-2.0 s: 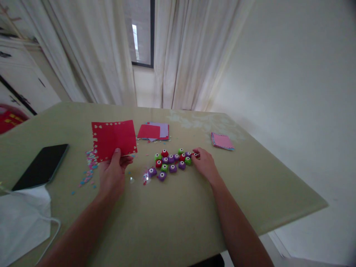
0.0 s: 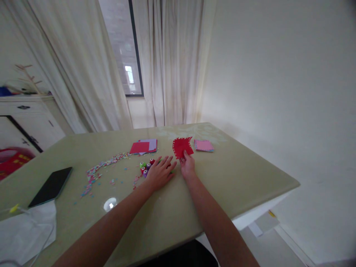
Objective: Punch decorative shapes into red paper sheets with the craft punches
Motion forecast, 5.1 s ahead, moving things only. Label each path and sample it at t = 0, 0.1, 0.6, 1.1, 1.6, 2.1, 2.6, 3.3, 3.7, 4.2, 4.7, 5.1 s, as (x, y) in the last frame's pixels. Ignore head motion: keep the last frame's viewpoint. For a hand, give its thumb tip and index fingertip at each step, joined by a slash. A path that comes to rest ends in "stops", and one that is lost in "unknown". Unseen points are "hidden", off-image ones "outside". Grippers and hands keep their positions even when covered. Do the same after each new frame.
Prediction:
red paper sheet with punched edges: (182, 147) (181, 147) (180, 147) (177, 149) (174, 151) (168, 152) (167, 152) stops
bunch of colorful craft punches: (147, 167) (147, 167) (130, 165) (123, 167) (126, 167) (124, 169) stops
left hand: (173, 173)/(176, 164) (172, 170)/(174, 165) (151, 165)/(153, 163) (149, 161)/(156, 159) (162, 161)/(161, 154) unknown
right hand: (183, 150)/(183, 151) (182, 151)/(183, 151) (182, 151)/(182, 150) (179, 151)/(179, 151) (177, 152)/(177, 154) (173, 153)/(174, 160) (172, 152)/(172, 158) (172, 152)/(173, 159) (172, 151)/(173, 159) (171, 151)/(174, 160) (171, 151)/(173, 153) (166, 155)/(166, 168)

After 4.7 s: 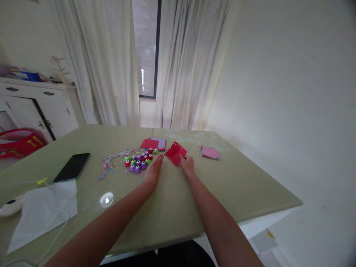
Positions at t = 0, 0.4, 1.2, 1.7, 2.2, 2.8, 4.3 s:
red paper sheet with punched edges: (176, 154) (177, 151) (143, 148) (149, 153) (151, 155) (150, 153) (153, 159)
green craft punch: hidden (149, 161) (158, 167) (157, 161) (157, 161) (157, 163) (159, 167)
left hand: (168, 165)/(171, 159) (157, 170)/(160, 167) (142, 153)/(140, 157) (145, 157)/(145, 163) (148, 159)/(146, 167) (151, 160)/(149, 167) (154, 165)/(153, 172)
right hand: (179, 153)/(181, 155) (177, 156)/(176, 168) (156, 173)/(156, 166) (153, 165)/(156, 161) (151, 166)/(160, 163) (151, 167)/(159, 163) (155, 162)/(155, 166)

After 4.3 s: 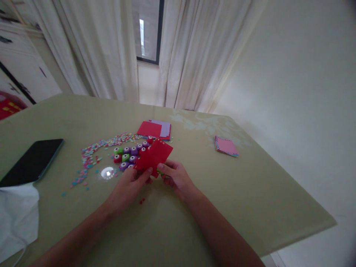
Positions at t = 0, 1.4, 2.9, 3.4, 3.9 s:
red paper sheet with punched edges: (154, 156) (154, 157) (140, 147) (117, 137) (141, 147)
green craft punch: (162, 173) (161, 175) (178, 158) stops
purple craft punch: hidden hidden hidden (140, 164) (159, 159)
left hand: (155, 168)/(153, 175) (153, 168)/(152, 172) (137, 156)/(137, 169) (122, 145)/(125, 149) (138, 154)/(139, 160)
right hand: (156, 165)/(156, 165) (155, 167)/(155, 169) (171, 158)/(172, 154) (139, 174)/(139, 161) (155, 161)/(158, 156)

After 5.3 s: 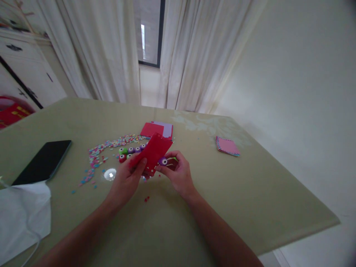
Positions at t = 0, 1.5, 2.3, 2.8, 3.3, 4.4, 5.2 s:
red paper sheet with punched edges: (152, 153) (158, 159) (159, 159) (149, 152) (122, 140) (143, 149) (146, 151)
purple craft punch: (164, 162) (164, 171) (185, 157) (194, 151) (185, 157) stops
purple craft punch: hidden hidden hidden hidden (135, 168) (162, 160) (150, 172)
left hand: (149, 158)/(150, 159) (153, 164)/(155, 162) (154, 164)/(155, 163) (147, 155)/(144, 164) (122, 149)/(127, 163) (137, 154)/(139, 168) unknown
right hand: (155, 168)/(165, 158) (161, 161)/(158, 161) (158, 163)/(158, 164) (184, 147)/(185, 149) (143, 174)/(144, 157) (165, 155)/(163, 159) (146, 177)/(146, 168)

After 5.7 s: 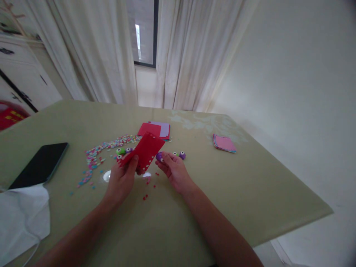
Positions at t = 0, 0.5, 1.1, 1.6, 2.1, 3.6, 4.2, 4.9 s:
red paper sheet with punched edges: (145, 152) (147, 153) (152, 155) (150, 156) (150, 157) (118, 140) (127, 145) (141, 152)
purple craft punch: (160, 156) (159, 159) (162, 157) (161, 160) (161, 162) hidden (166, 160) hidden
purple craft punch: hidden hidden hidden hidden hidden (126, 166) (141, 163) (161, 159)
left hand: (138, 154)/(140, 166) (141, 156)/(141, 167) (146, 159)/(145, 169) (147, 159)/(146, 167) (147, 160)/(147, 167) (118, 145)/(123, 147) (129, 148)/(130, 158) (138, 153)/(136, 173)
right hand: (163, 153)/(159, 155) (161, 153)/(159, 161) (166, 150)/(164, 158) (160, 154)/(160, 160) (157, 157)/(158, 162) (151, 164)/(150, 154) (143, 180)/(147, 168) (157, 159)/(160, 149)

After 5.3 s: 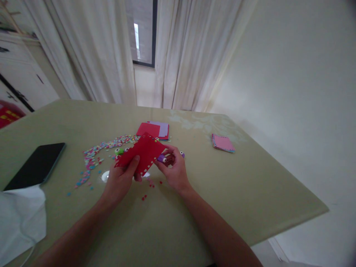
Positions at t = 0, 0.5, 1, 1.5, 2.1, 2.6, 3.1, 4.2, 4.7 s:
purple craft punch: (162, 159) (161, 159) (162, 159) (162, 157) (162, 155) (162, 154) (164, 153) (159, 156) (154, 158)
left hand: (141, 155)/(139, 174) (142, 156)/(140, 167) (141, 156)/(141, 166) (141, 156)/(139, 167) (144, 158)/(143, 160) (144, 158)/(143, 158) (145, 158)/(144, 163) (147, 161)/(147, 161) unknown
right hand: (154, 161)/(162, 147) (157, 161)/(169, 143) (160, 161)/(169, 144) (161, 162)/(165, 154) (162, 159)/(162, 153) (162, 159)/(161, 151) (163, 158)/(164, 150) (160, 159)/(157, 151) (154, 161)/(156, 155)

